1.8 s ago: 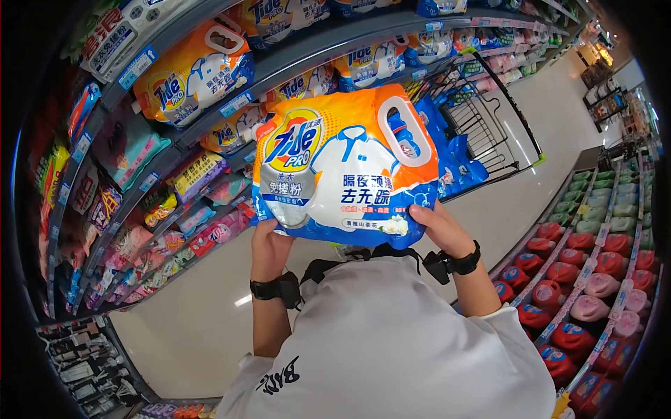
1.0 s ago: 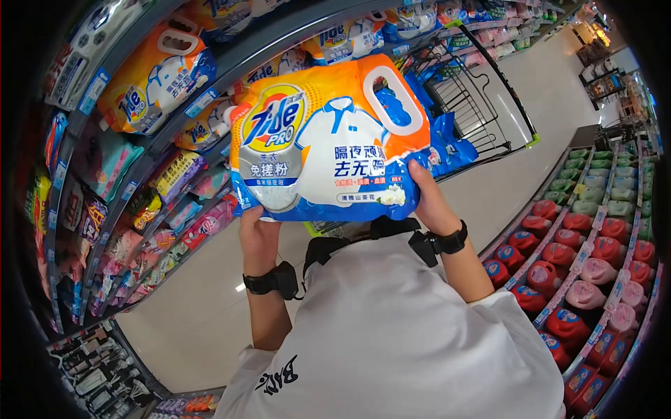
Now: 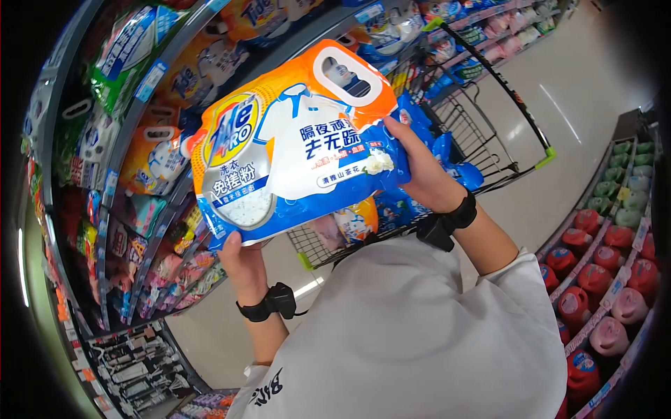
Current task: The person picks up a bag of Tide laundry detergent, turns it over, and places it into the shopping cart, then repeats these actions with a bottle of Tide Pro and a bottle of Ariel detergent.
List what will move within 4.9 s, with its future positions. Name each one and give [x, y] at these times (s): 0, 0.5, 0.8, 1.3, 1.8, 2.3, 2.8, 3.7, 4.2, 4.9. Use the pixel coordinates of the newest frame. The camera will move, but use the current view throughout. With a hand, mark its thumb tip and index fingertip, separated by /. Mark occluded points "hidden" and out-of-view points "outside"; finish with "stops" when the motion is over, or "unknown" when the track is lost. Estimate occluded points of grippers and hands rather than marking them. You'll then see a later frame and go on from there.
orange Tide Pro detergent pouch: [296, 145] [298, 132] [295, 134] [263, 136] [227, 146] [335, 217] [321, 209] [284, 210] [245, 235] [229, 256]
left hand: [230, 234]/[231, 207] [241, 207]/[236, 184] [231, 204]/[242, 183] [253, 266]/[271, 183] [214, 223]/[209, 193] [273, 242]/[268, 223] [248, 267]/[288, 213] [293, 267]/[286, 232] [264, 269]/[262, 239] [237, 269]/[245, 244]
right hand: [388, 123]/[360, 127] [391, 124]/[373, 121] [374, 135]/[356, 132] [372, 147]/[343, 130] [339, 185]/[328, 186] [373, 152]/[339, 154] [347, 186]/[323, 195] [234, 124]/[236, 124] [183, 175]/[179, 157] [162, 263]/[162, 250]

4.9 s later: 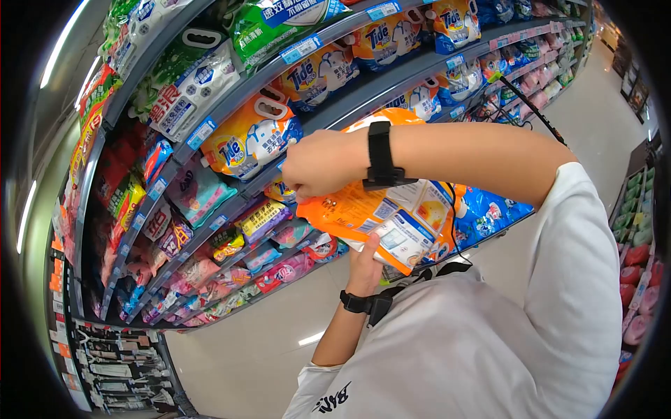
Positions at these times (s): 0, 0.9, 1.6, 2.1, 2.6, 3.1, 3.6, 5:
orange Tide Pro detergent pouch: [383, 209] [333, 185] [319, 193] [323, 202] [326, 213] [329, 213] [318, 212] [346, 237]
left hand: [372, 234]/[373, 217] [299, 222]/[318, 205] [307, 251]/[316, 225] [316, 245]/[316, 229] [312, 253]/[315, 238] [316, 251]/[319, 237] [326, 266]/[320, 247] [336, 249]/[355, 252]
right hand: [308, 196]/[307, 185] [410, 189]/[400, 174] [397, 198]/[393, 183] [389, 193]/[386, 181] [387, 195]/[383, 185] [388, 196]/[386, 187] [383, 197]/[379, 184] [360, 216]/[367, 194]

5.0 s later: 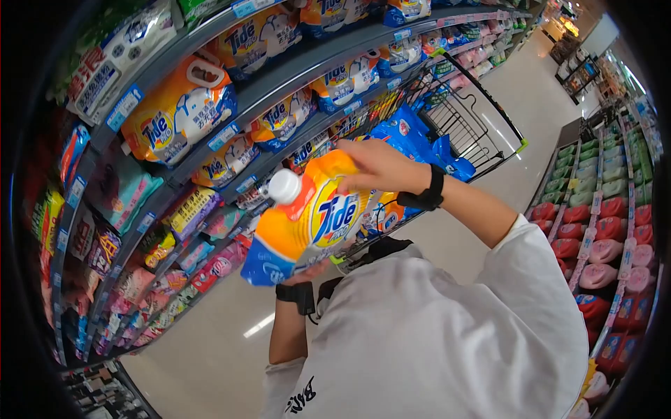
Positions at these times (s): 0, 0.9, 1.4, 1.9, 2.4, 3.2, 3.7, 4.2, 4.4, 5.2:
orange Tide Pro detergent pouch: [312, 217] [353, 191] [360, 188] [294, 263] stops
green and white Ariel detergent pouch: [121, 66] [121, 66] [121, 66] [121, 66] [121, 66] [121, 66] [121, 66] [121, 66] [121, 66] [100, 63]
black wire shopping cart with green corners: [425, 152] [425, 152] [425, 152] [413, 123] [408, 138] [360, 200] [341, 208] [329, 221] stops
left hand: [295, 232]/[319, 233] [324, 203]/[322, 205] [358, 187]/[331, 195] [314, 204]/[299, 210] [323, 234]/[315, 236] [292, 278]/[286, 273] [284, 303]/[283, 308] [113, 228]/[110, 216] [71, 179]/[69, 167] [73, 116]/[68, 110]
right hand: [338, 189]/[341, 163] [359, 157]/[360, 157] [387, 186]/[394, 188] [495, 114]/[494, 110] [484, 137]/[482, 141] [456, 172]/[465, 158] [450, 146]/[445, 140] [221, 35]/[211, 42] outside [145, 27]/[163, 11]

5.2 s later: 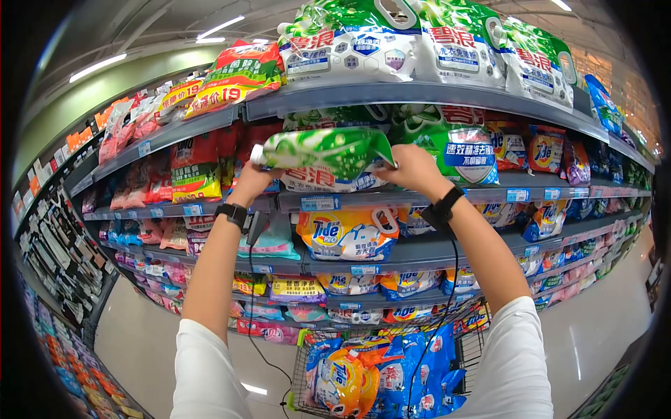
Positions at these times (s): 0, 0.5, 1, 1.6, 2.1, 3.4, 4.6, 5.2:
green and white Ariel detergent pouch: [327, 157] [314, 141] [306, 378] [308, 364] [356, 383] [403, 393] [418, 406] [418, 410]
left hand: [283, 170]/[279, 158] [251, 164]/[254, 160] [259, 361]/[269, 357] [253, 379]/[277, 372] [277, 408]/[302, 394] outside/[340, 402] [350, 408]/[367, 400] [358, 414]/[371, 411]
right hand: [378, 174]/[393, 168] [367, 124]/[386, 127] [249, 397]/[287, 414] [329, 378]/[334, 388] [439, 364]/[440, 385] [493, 385]/[484, 402] [496, 403]/[480, 413] [484, 399]/[471, 403]

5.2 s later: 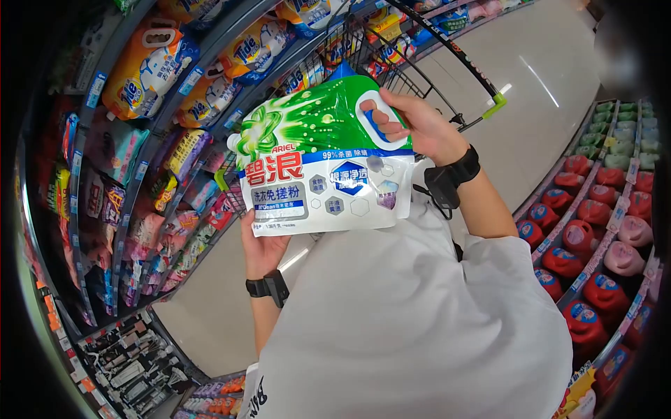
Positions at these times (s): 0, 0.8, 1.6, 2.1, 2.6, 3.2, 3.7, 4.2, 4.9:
green and white Ariel detergent pouch: [323, 159] [305, 164] [286, 147] [280, 142] [278, 138] [289, 142] [304, 155] [248, 165] [278, 130]
left hand: [249, 211]/[268, 196] [245, 219]/[260, 202] [228, 203]/[243, 188] [228, 207]/[238, 190] [210, 205]/[231, 185] [214, 199]/[234, 182] [242, 202]/[254, 191] [227, 215]/[247, 197] [211, 186]/[224, 169]
right hand: [383, 91]/[365, 107] [376, 107]/[360, 117] [377, 91]/[366, 104] [375, 87]/[363, 98] [374, 83]/[362, 94] [376, 87]/[369, 101] [352, 96]/[352, 117] [242, 86]/[263, 107] [211, 137]/[230, 139]

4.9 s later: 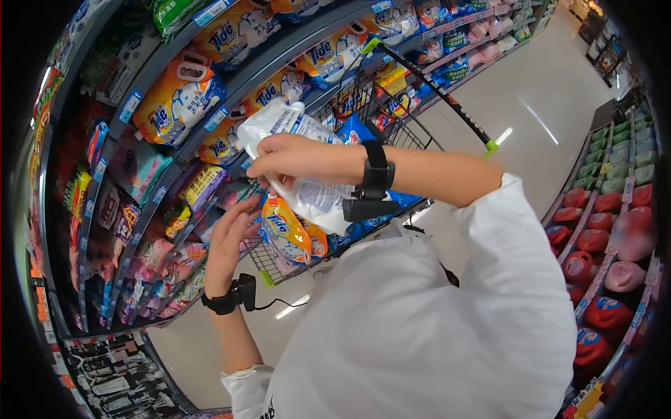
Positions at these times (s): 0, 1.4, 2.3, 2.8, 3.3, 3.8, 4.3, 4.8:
green and white Ariel detergent pouch: [304, 173] [273, 170] [225, 231] [190, 218] [189, 217] [185, 230] [192, 243] [210, 257]
left hand: [243, 213]/[254, 201] [203, 192]/[219, 195] [207, 284]/[205, 272] [170, 271]/[173, 253] [180, 253]/[188, 239] [177, 259]/[184, 247] [162, 281]/[175, 271] [177, 298]/[188, 287]
right hand: [250, 171]/[264, 176] [355, 163]/[328, 151] [271, 224]/[269, 192] [242, 229]/[245, 188] [202, 247]/[207, 214] [205, 253]/[208, 222] [244, 234]/[249, 216] [257, 244]/[258, 234]

